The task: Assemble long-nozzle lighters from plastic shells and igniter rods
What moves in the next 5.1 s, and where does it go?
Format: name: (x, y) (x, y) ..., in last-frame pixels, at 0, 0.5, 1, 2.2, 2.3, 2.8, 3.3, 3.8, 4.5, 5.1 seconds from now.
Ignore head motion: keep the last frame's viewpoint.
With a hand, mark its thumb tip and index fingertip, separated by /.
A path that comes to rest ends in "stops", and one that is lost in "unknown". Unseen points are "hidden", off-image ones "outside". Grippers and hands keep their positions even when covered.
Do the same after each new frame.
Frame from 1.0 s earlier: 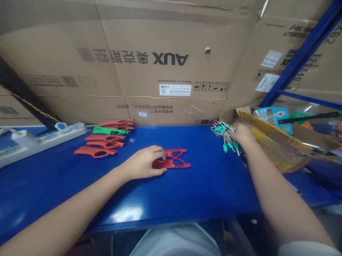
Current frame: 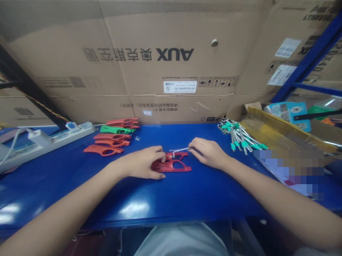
metal igniter rod with green collar and wires: (184, 149) (187, 154) (188, 165) (190, 170) (190, 170) (191, 171) (200, 172) (196, 164) (197, 166) (200, 167)
left hand: (164, 177)/(163, 166) (172, 162)/(169, 161) (168, 159)/(169, 157) (168, 169)/(171, 167) (168, 169)/(170, 168) (168, 168)/(170, 169) (168, 168)/(170, 169) (171, 167)/(173, 167) (172, 170)/(176, 165) (173, 172)/(176, 169)
right hand: (190, 149)/(188, 149) (190, 156)/(189, 154) (189, 167)/(184, 168) (193, 170)/(193, 172) (194, 170)/(194, 172) (200, 173)/(196, 175) (197, 180)/(199, 184) (181, 165)/(179, 162) (179, 165)/(177, 165) (180, 166)/(178, 166)

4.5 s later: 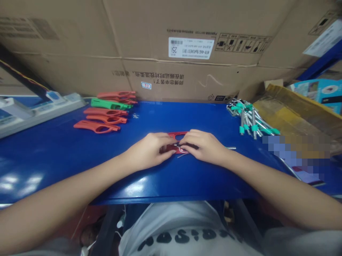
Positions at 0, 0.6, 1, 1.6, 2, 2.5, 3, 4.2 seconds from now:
metal igniter rod with green collar and wires: (203, 148) (205, 150) (205, 150) (203, 149) (192, 152) (203, 151) (203, 151) (197, 152)
left hand: (175, 151)/(179, 146) (176, 153)/(179, 150) (177, 155)/(175, 151) (172, 154)/(173, 152) (174, 154)/(178, 150) (173, 154)/(179, 151) (173, 154)/(178, 150) (176, 149)/(178, 148)
right hand: (182, 146)/(180, 146) (183, 147)/(181, 147) (182, 147)/(181, 148) (182, 147)/(181, 149) (187, 144)/(188, 146) (205, 151)/(207, 153) (205, 152)/(208, 154) (195, 153)/(201, 157)

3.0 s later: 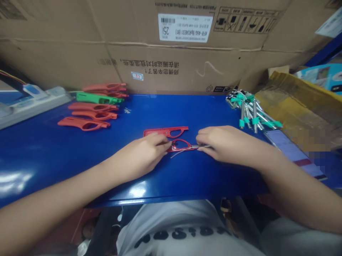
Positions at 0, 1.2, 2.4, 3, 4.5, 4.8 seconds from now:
left hand: (167, 151)/(173, 147) (170, 146)/(173, 145) (170, 150)/(180, 142) (167, 155)/(176, 150) stops
right hand: (202, 148)/(205, 151) (191, 150)/(197, 154) (193, 152)/(205, 150) (193, 149)/(191, 146) (202, 143)/(205, 143) (202, 143)/(204, 144)

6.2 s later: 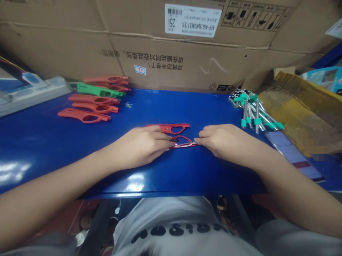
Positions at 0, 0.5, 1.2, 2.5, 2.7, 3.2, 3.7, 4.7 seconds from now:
metal igniter rod with green collar and wires: (197, 143) (200, 151) (202, 148) (196, 145) (196, 144) (191, 144) (190, 146) (198, 142)
right hand: (207, 141)/(204, 148) (206, 149)/(206, 158) (200, 151)/(203, 153) (189, 149)/(189, 147) (189, 149)/(190, 147) (186, 146)/(189, 145) (188, 145)/(186, 146) (185, 143)/(184, 145)

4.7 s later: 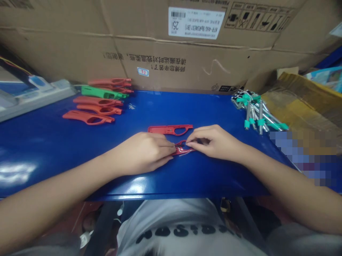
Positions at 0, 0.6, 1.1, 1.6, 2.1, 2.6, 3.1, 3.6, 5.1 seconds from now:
metal igniter rod with green collar and wires: (202, 144) (210, 147) (209, 149) (206, 149) (205, 150) (211, 144) stops
left hand: (174, 156)/(177, 154) (174, 155)/(175, 156) (172, 158)/(175, 156) (174, 155)/(186, 152) (172, 157)/(185, 153) (171, 154)/(184, 151) (174, 154)/(186, 152) (174, 155)/(189, 154) (182, 148)/(188, 143)
right hand: (189, 144)/(188, 146) (189, 144)/(187, 148) (200, 154)/(194, 156) (200, 152)/(198, 157) (199, 153)/(199, 154) (231, 97)/(228, 97) (234, 107)/(239, 101) (236, 104)/(235, 98) (209, 124)/(205, 122)

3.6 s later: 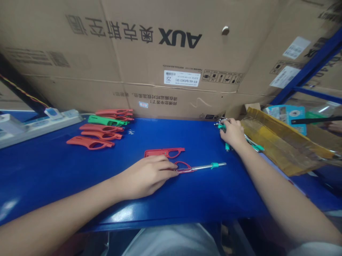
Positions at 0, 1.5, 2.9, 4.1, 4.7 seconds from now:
small green plastic trigger: hidden (195, 139) hidden (184, 151) (194, 155)
left hand: (169, 177)/(182, 176) (176, 170)/(181, 165) (176, 170)/(178, 163) (175, 169)/(177, 172) (178, 173)/(177, 172)
right hand: (221, 130)/(219, 125) (199, 147)/(196, 145) (194, 149)/(188, 146) (189, 154)/(181, 148) (198, 158)/(195, 155)

